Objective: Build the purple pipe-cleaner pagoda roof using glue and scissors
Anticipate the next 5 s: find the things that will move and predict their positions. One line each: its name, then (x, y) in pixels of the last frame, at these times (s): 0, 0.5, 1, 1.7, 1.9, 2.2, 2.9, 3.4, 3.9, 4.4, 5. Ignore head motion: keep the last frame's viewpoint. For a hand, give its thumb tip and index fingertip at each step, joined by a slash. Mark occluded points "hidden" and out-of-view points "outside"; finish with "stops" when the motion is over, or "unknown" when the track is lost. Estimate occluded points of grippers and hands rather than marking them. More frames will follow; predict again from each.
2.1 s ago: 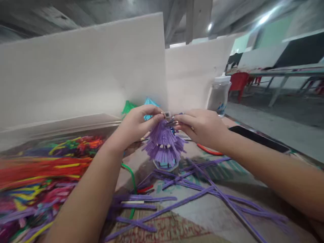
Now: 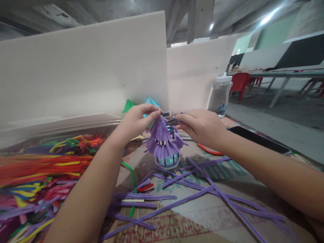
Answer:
right hand: (177, 124)/(175, 120) (176, 125)/(176, 120) (177, 125)/(176, 121) (176, 124)/(177, 118) (177, 124)/(177, 118) (177, 124)/(175, 120) (177, 124)/(177, 123) (176, 125)/(178, 121) (177, 125)/(181, 126) (177, 124)/(177, 122) (178, 122)/(181, 125)

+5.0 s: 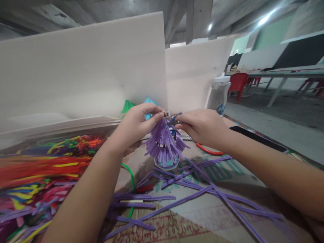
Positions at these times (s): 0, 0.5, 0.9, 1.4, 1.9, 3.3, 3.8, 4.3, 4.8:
purple pipe-cleaner pagoda: (166, 143) (165, 143) (166, 142) (164, 143) (164, 143) (163, 144) (163, 144) (155, 138) (157, 137)
small pink metal snips: (173, 123) (173, 123) (173, 123) (173, 126) (173, 126) (172, 131) (171, 134) (181, 128) (178, 143)
left hand: (164, 115)/(164, 119) (164, 115)/(164, 119) (165, 115)/(165, 119) (160, 114)/(160, 117) (161, 114)/(161, 118) (162, 114)/(161, 118) (161, 114)/(161, 118) (151, 111)/(151, 114) (133, 140)/(137, 135)
right hand: (176, 122)/(179, 125) (175, 126)/(176, 123) (175, 125)/(178, 126) (175, 129)/(177, 127) (175, 128)/(177, 128) (174, 134)/(175, 130) (173, 134)/(174, 133) (181, 131)/(184, 131) (176, 146)/(176, 143)

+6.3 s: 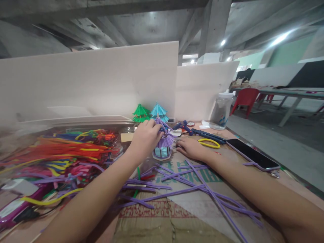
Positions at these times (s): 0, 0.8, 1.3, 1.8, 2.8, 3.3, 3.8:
purple pipe-cleaner pagoda: (163, 140) (163, 140) (161, 139) (162, 139) (160, 126) (153, 116) (161, 121)
red and yellow handled scissors: (204, 142) (204, 142) (204, 142) (204, 142) (200, 136) (196, 131) hidden
left hand: (163, 132)/(161, 128) (163, 130)/(163, 133) (138, 119)/(137, 122) (153, 152)/(154, 146) (152, 131)/(150, 136) (141, 122)/(141, 127) (148, 126)/(148, 130)

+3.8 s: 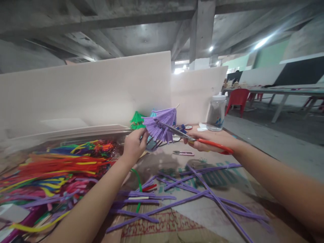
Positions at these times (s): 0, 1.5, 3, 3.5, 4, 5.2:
purple pipe-cleaner pagoda: (159, 127) (157, 131) (167, 143) (168, 144) (169, 144) (158, 132)
red and yellow handled scissors: hidden (193, 145) hidden (202, 152) (202, 152) (197, 144)
left hand: (146, 133)/(147, 138) (148, 135)/(149, 139) (166, 156)/(166, 158) (166, 156)/(163, 161) (170, 158)/(165, 162) (146, 141)/(149, 141)

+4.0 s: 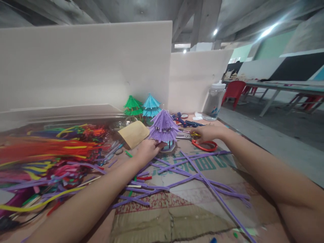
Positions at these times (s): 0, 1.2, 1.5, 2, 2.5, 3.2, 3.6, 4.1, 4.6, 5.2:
purple pipe-cleaner pagoda: (164, 131) (154, 118) (156, 119) (158, 121) stops
red and yellow handled scissors: (196, 140) (194, 131) (190, 129) (188, 131) (188, 130) (186, 130) (186, 130) (187, 130) stops
left hand: (164, 144)/(160, 148) (141, 127)/(143, 127) (142, 128)/(145, 128) (143, 128)/(146, 130) (144, 129)/(147, 132) (143, 129)/(146, 130) (143, 128)/(146, 130) (144, 128)/(146, 130) (147, 129)/(149, 129) (147, 130)/(150, 129)
right hand: (197, 143)/(190, 134) (190, 138)/(187, 137) (186, 135)/(183, 136) (183, 136)/(180, 137) (182, 136)/(179, 137) unknown

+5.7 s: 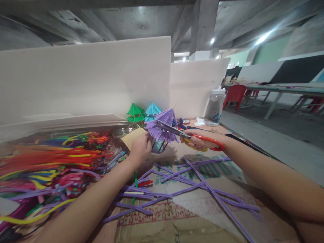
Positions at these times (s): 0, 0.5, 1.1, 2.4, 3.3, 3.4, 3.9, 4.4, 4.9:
purple pipe-cleaner pagoda: (162, 128) (163, 129) (162, 129) (163, 129) (164, 130) (162, 132) (162, 135) stops
red and yellow handled scissors: (190, 137) (190, 137) (191, 138) (191, 138) (189, 139) (191, 141) (192, 135) (188, 144) (188, 146)
left hand: (149, 138)/(152, 139) (151, 137)/(153, 140) (150, 138)/(152, 141) (150, 138)/(152, 141) (151, 138)/(152, 141) (151, 138)/(152, 140) (155, 146)/(156, 148) (159, 147)/(158, 147) (141, 150)/(142, 153)
right hand: (188, 138)/(184, 144) (191, 138)/(183, 144) (194, 137)/(184, 145) (194, 139)/(183, 144) (187, 146)/(185, 145) (189, 149)/(184, 146) (183, 136)/(187, 134) (185, 144)/(183, 137) (183, 143)/(181, 139)

